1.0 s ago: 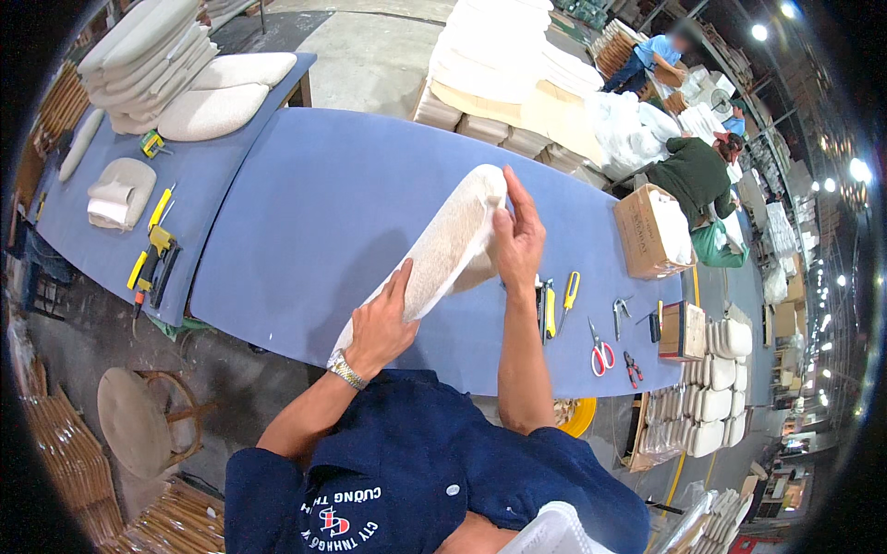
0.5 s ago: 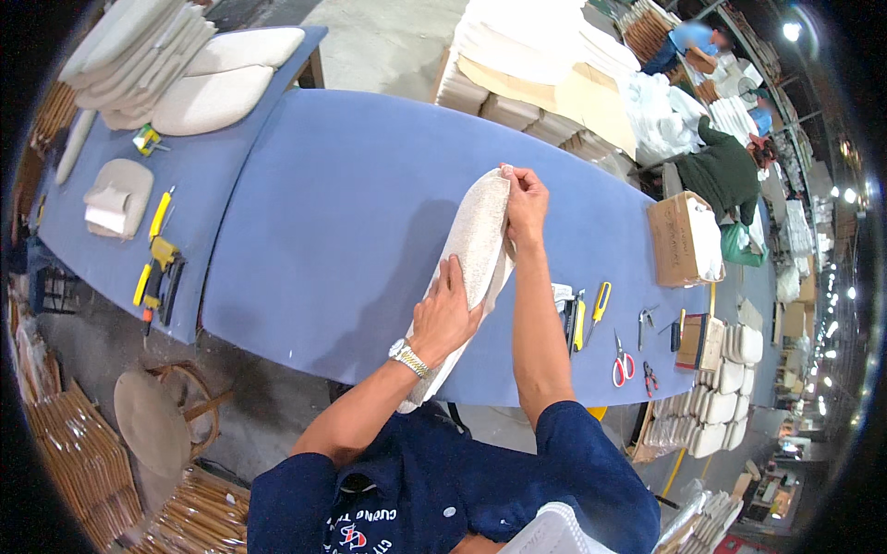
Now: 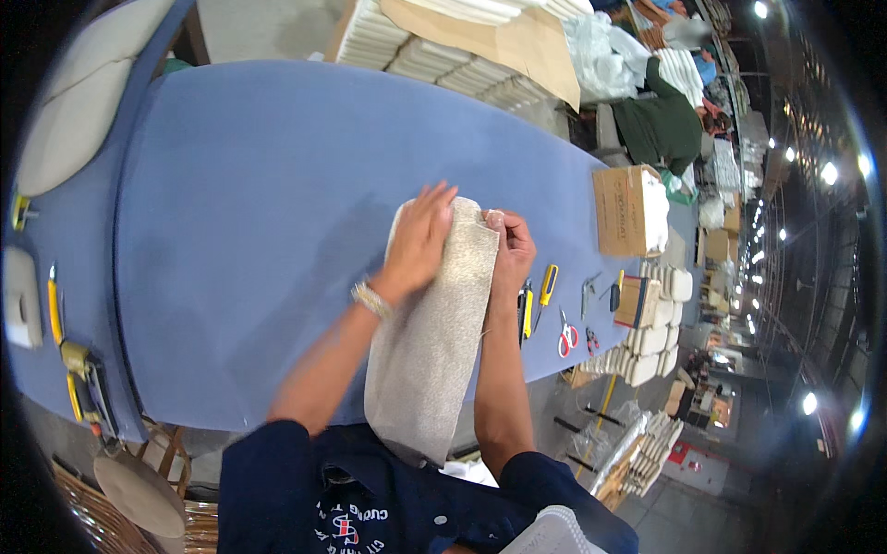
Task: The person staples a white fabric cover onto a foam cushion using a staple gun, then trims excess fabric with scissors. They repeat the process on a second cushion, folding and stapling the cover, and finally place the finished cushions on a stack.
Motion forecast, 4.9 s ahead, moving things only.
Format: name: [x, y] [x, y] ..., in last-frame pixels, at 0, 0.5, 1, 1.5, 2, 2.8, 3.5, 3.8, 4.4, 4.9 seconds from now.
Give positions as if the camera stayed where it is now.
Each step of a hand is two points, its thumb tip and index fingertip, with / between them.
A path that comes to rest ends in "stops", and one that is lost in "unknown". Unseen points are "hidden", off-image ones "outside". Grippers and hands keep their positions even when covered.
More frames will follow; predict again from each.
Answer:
fabric-covered foam cushion: [432, 325] [416, 298] [406, 308] [414, 302] [415, 293] [404, 287] [428, 300] [424, 302] [417, 298] [410, 287]
silver pneumatic staple gun: [523, 313] [523, 313] [523, 313] [523, 313] [523, 313] [523, 313] [499, 308] [531, 290] [508, 256] [500, 247]
left hand: [448, 216]/[451, 196] [449, 178]/[430, 209] [417, 214]/[398, 185] [395, 240]/[400, 222] [396, 255]/[404, 237] [426, 200]/[432, 191] [458, 238]/[464, 193] [455, 245]/[459, 188] [448, 250]/[456, 183] [444, 235]/[453, 181]
right hand: [491, 214]/[487, 215] [465, 196]/[459, 197] [434, 187]/[422, 189] [444, 205]/[427, 212] [450, 220]/[433, 229] [449, 235]/[433, 238] [492, 324]/[517, 302] [520, 297]/[524, 277] [510, 277]/[488, 219] [503, 268]/[472, 209]

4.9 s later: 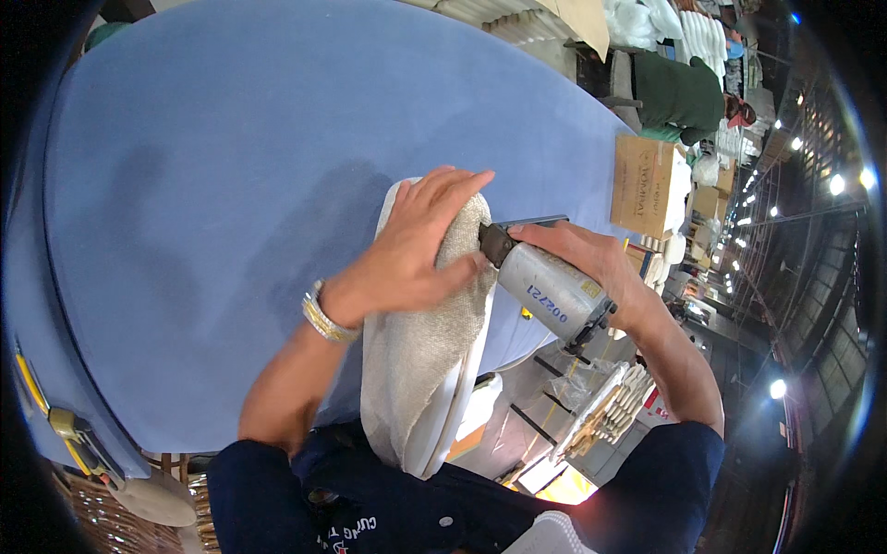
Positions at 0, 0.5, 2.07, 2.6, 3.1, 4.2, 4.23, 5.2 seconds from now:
fabric-covered foam cushion: [427, 325] [430, 321] [472, 369] [505, 533] [524, 530] [520, 526] [521, 525] [502, 467]
silver pneumatic staple gun: [549, 287] [554, 276] [488, 327] [523, 365] stops
left hand: [471, 251]/[487, 176] [496, 171]/[461, 207] [597, 140]/[552, 218] outside/[616, 492] [516, 540]/outside [491, 548]/outside [493, 547]/outside [502, 469]/[460, 482]
right hand: [545, 305]/[516, 226] [551, 306]/[517, 218] [483, 305]/[496, 279] outside outside outside outside [554, 474]/[487, 460]

